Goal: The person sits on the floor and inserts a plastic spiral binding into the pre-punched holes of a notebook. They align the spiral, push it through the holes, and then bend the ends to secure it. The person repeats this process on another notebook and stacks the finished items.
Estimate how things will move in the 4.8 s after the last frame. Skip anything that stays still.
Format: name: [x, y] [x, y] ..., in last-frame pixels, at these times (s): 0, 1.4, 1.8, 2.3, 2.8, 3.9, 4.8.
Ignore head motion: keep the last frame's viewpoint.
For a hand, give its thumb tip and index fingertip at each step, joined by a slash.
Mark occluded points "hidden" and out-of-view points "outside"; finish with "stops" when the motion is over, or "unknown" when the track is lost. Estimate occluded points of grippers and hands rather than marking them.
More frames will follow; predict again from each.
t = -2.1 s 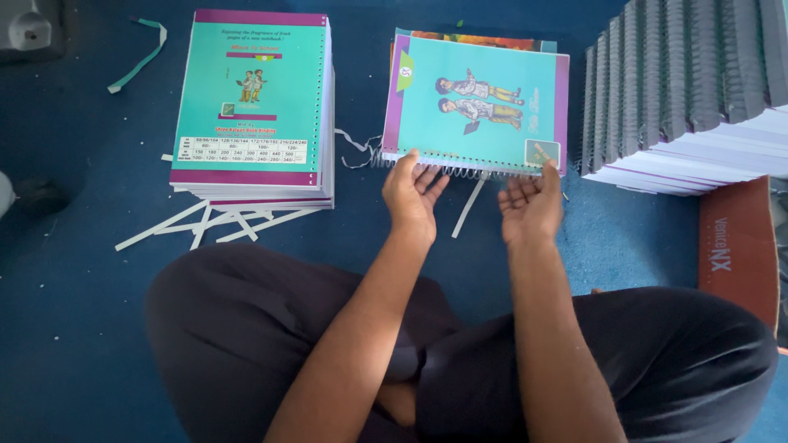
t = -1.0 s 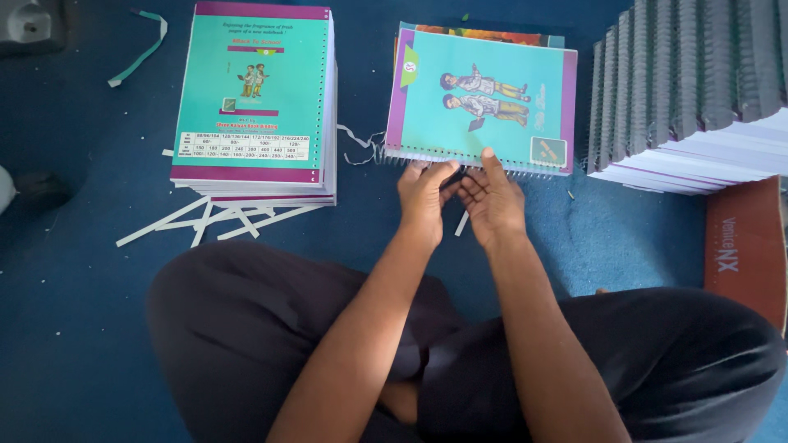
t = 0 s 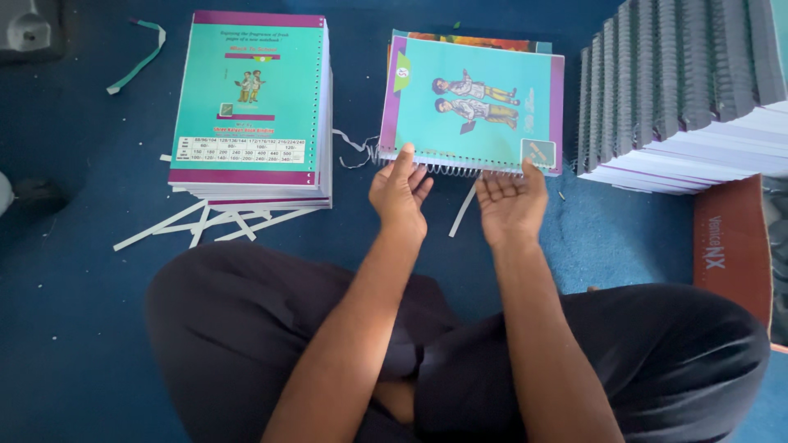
left hand: [407, 147]/[406, 157] [410, 148]/[411, 151] [414, 141]/[417, 156] [439, 148]/[436, 162] [409, 152]/[414, 153] [443, 151]/[437, 161] [412, 148]/[418, 151]
right hand: [529, 162]/[511, 168] [532, 159]/[507, 170] [488, 163]/[485, 164] [472, 164]/[475, 156] [486, 155]/[476, 164] [502, 166]/[499, 165] [518, 155]/[504, 168]

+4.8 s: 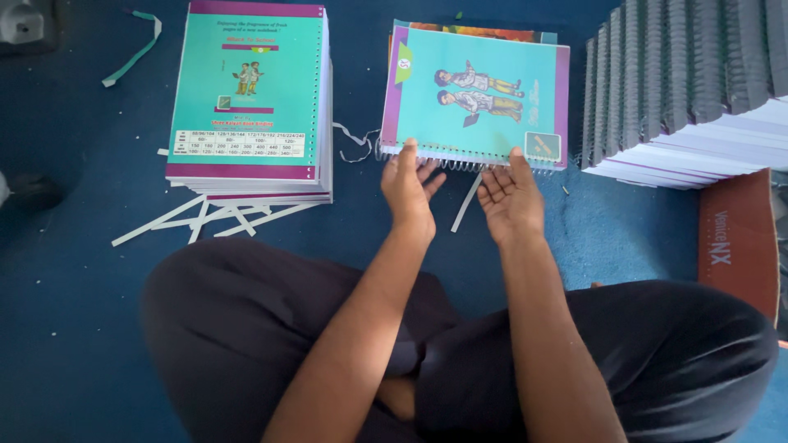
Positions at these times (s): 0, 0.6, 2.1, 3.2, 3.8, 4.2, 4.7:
left hand: [411, 144]/[417, 147] [400, 140]/[407, 153] [413, 140]/[414, 155] [412, 144]/[419, 147] [402, 137]/[410, 159] [441, 147]/[439, 155] [401, 144]/[412, 145]
right hand: [518, 151]/[504, 164] [557, 167]/[521, 166] [520, 155]/[504, 160] [473, 155]/[477, 159] [480, 163]/[481, 159] [492, 152]/[484, 160] [508, 150]/[502, 157]

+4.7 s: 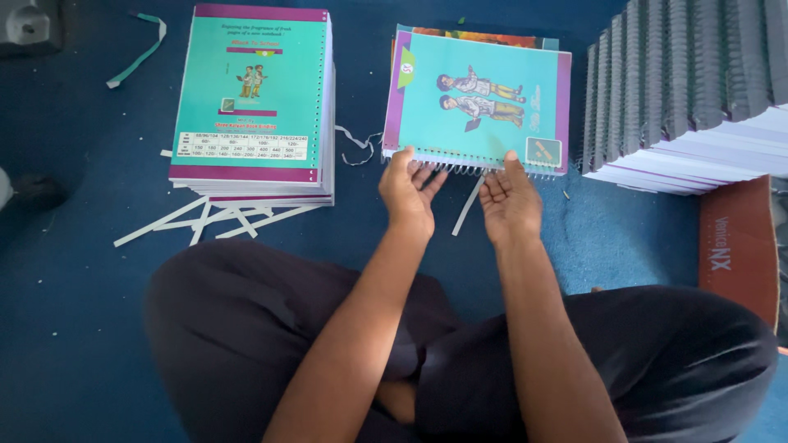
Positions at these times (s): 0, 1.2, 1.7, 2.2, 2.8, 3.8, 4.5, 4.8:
left hand: [406, 147]/[416, 147] [423, 139]/[425, 161] [435, 146]/[435, 155] [434, 147]/[434, 156] [419, 153]/[426, 149] [431, 147]/[430, 155] [459, 158]/[455, 164] [461, 157]/[457, 163]
right hand: [512, 154]/[506, 160] [537, 166]/[526, 169] [543, 165]/[527, 170] [564, 171]/[541, 169] [572, 160]/[540, 179] [549, 167]/[535, 162] [509, 159]/[504, 162] [523, 153]/[503, 167]

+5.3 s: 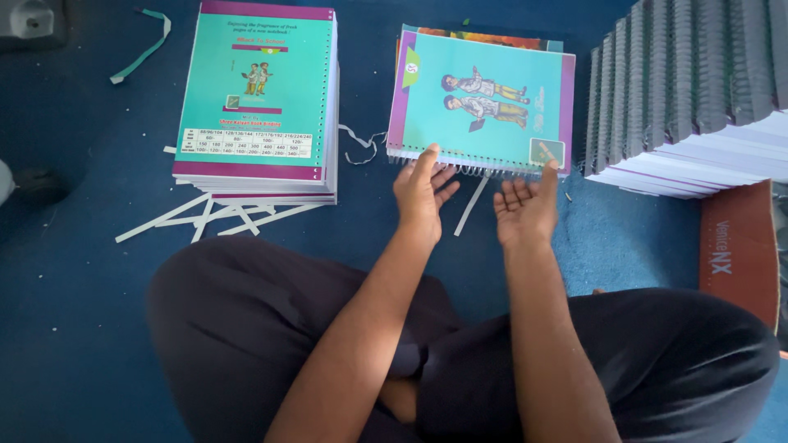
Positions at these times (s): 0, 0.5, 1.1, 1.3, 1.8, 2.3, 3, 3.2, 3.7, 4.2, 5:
teal spiral-bound notebook: [481, 103] [482, 104] [497, 102] [495, 103] [499, 159] [471, 166] [473, 159] [469, 160] [477, 157] [478, 151] [480, 151]
left hand: [433, 148]/[436, 151] [394, 145]/[385, 138] [411, 149]/[413, 106] [414, 130]/[407, 94] [410, 116]/[401, 90] [404, 136]/[387, 103] [401, 146]/[389, 113] [400, 148]/[383, 107] [487, 142]/[507, 98] [598, 151]/[621, 122] [591, 146]/[597, 133]
right hand: [556, 165]/[530, 181] [563, 160]/[561, 169] [580, 174]/[599, 130] [580, 159]/[599, 130] [614, 148]/[642, 126] [560, 163]/[580, 126] [540, 165]/[555, 144] [538, 166]/[547, 145] [562, 161]/[573, 135] [570, 169]/[598, 138] [612, 148]/[594, 144]

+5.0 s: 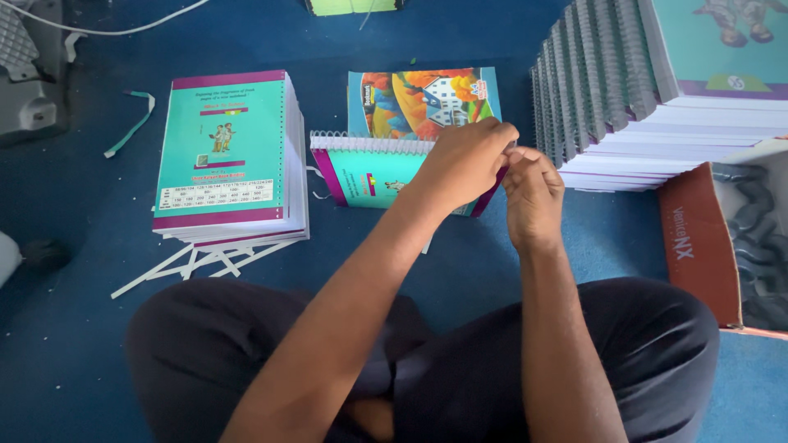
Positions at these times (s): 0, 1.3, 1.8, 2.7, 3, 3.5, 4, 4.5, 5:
left hand: [504, 155]/[507, 143] [497, 153]/[501, 143] [504, 150]/[511, 127] [502, 161]/[505, 153] [503, 154]/[505, 143] [497, 156]/[508, 138] [498, 158]/[495, 151] [412, 167]/[411, 106] [353, 159]/[337, 139]
right hand: [527, 154]/[512, 153] [516, 154]/[509, 158] [523, 149]/[512, 147] [519, 150]/[508, 144] [527, 150]/[514, 147] [518, 150]/[515, 150] [509, 148]/[508, 149] [484, 172]/[494, 141] [478, 169]/[491, 156]

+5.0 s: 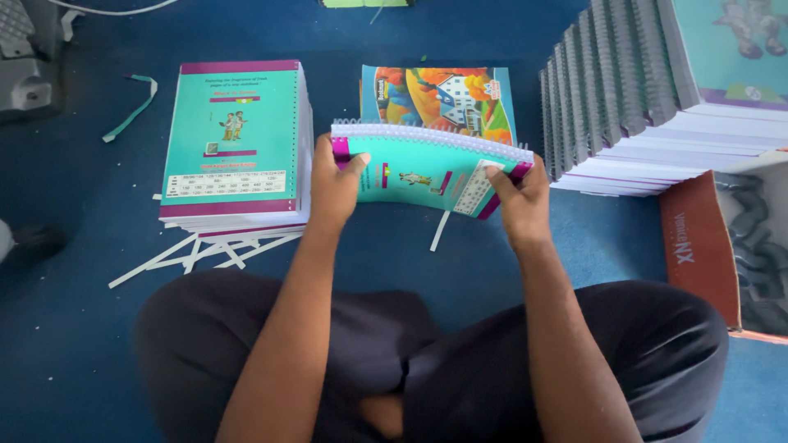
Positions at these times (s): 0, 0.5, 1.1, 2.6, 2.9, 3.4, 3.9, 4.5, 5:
teal spiral-bound notebook: [430, 170] [433, 176] [427, 177] [373, 158] [405, 149] [415, 160] [420, 176] stops
left hand: [365, 156]/[350, 136] [369, 172]/[353, 152] [367, 173]/[349, 153] [381, 130]/[336, 110] [411, 121]/[395, 86] [419, 138]/[447, 119] [429, 149]/[453, 141] [351, 156]/[356, 133] [359, 160]/[351, 141]
right hand: [491, 170]/[503, 157] [486, 179]/[497, 164] [455, 166]/[452, 141] [383, 217]/[393, 186] [448, 159]/[481, 112] [480, 166]/[486, 136] [476, 182]/[475, 164] [484, 182]/[490, 165] [485, 169]/[495, 156]

